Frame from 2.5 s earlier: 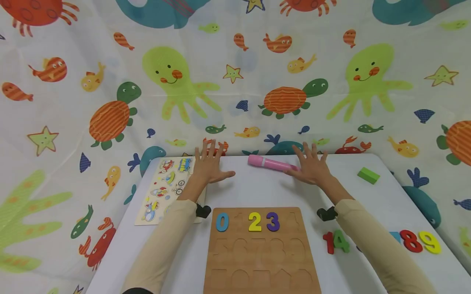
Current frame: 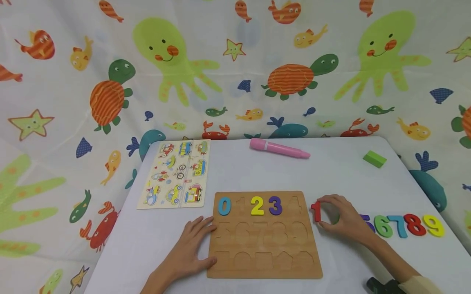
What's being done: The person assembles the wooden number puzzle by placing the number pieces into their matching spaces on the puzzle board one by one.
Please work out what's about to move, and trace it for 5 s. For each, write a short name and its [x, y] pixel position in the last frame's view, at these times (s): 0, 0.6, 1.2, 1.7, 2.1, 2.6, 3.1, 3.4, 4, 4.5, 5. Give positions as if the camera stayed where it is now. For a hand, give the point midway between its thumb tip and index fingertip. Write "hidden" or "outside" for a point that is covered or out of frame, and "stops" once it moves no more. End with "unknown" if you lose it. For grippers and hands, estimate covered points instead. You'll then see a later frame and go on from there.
red number 1 piece: [316, 212] [267, 201] [248, 202] [244, 204] stops
right hand: [314, 214] [264, 203] [246, 203] [241, 205] [240, 205] [239, 206] [238, 206] [239, 206] [286, 196] [337, 222] [340, 227]

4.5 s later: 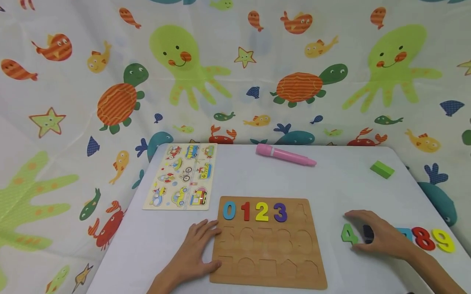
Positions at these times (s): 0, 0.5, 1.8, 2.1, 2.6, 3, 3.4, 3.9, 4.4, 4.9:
green number 4 piece: [350, 234] [349, 234] [311, 211] [304, 212] [301, 212] stops
right hand: [344, 231] [346, 237] [312, 215] [305, 214] [301, 214] stops

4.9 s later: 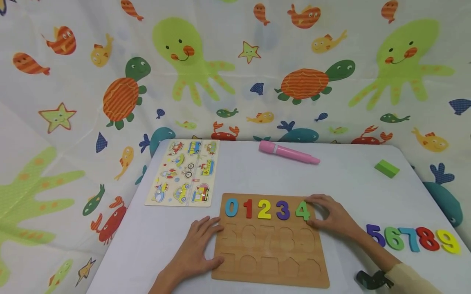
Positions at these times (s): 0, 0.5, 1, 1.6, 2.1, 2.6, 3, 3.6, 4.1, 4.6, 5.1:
purple number 5 piece: [375, 235] [375, 235] [376, 235] [373, 228] [338, 214] [281, 215] [252, 221] [235, 228] [230, 231] stops
right hand: [304, 211] [360, 220] [373, 237] [370, 232] [336, 216] [280, 218] [250, 223] [232, 229] [227, 233] stops

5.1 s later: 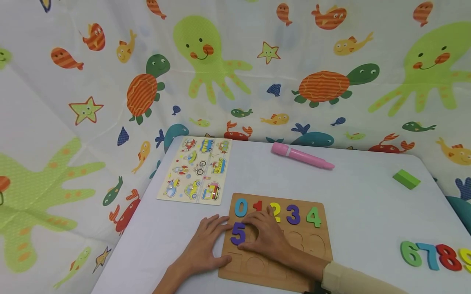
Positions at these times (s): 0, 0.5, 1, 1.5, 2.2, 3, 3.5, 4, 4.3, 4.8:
green number 6 piece: [411, 253] [411, 253] [411, 253] [411, 253] [411, 253] [413, 253] [412, 251] [407, 239] [393, 232] [349, 221]
right hand: [235, 235] [236, 237] [236, 237] [265, 225] [406, 247] [409, 255] [408, 253] [405, 241] [390, 235] [347, 223]

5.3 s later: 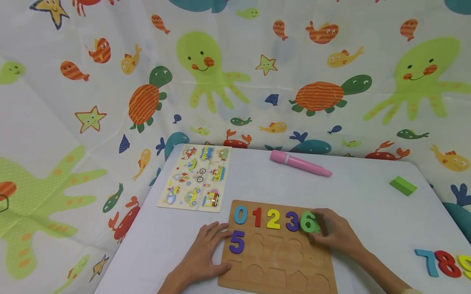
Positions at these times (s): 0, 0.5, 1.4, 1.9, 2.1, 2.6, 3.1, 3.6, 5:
green number 6 piece: [310, 222] [279, 229] [259, 243] stops
right hand: [307, 225] [279, 233] [258, 247] [256, 247] [256, 247] [255, 247] [255, 247] [256, 245] [431, 265]

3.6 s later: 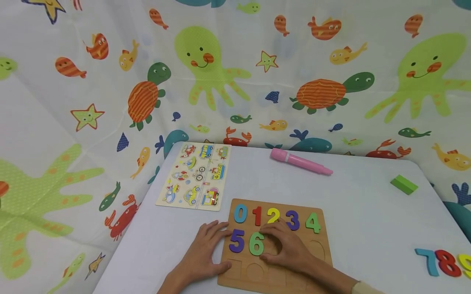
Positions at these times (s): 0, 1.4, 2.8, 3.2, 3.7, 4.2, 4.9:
blue number 7 piece: [429, 261] [429, 261] [412, 238] [353, 232] [297, 245] [279, 247] [276, 246]
right hand: [256, 245] [431, 265] [409, 240] [350, 235] [294, 249] [278, 251] [275, 249]

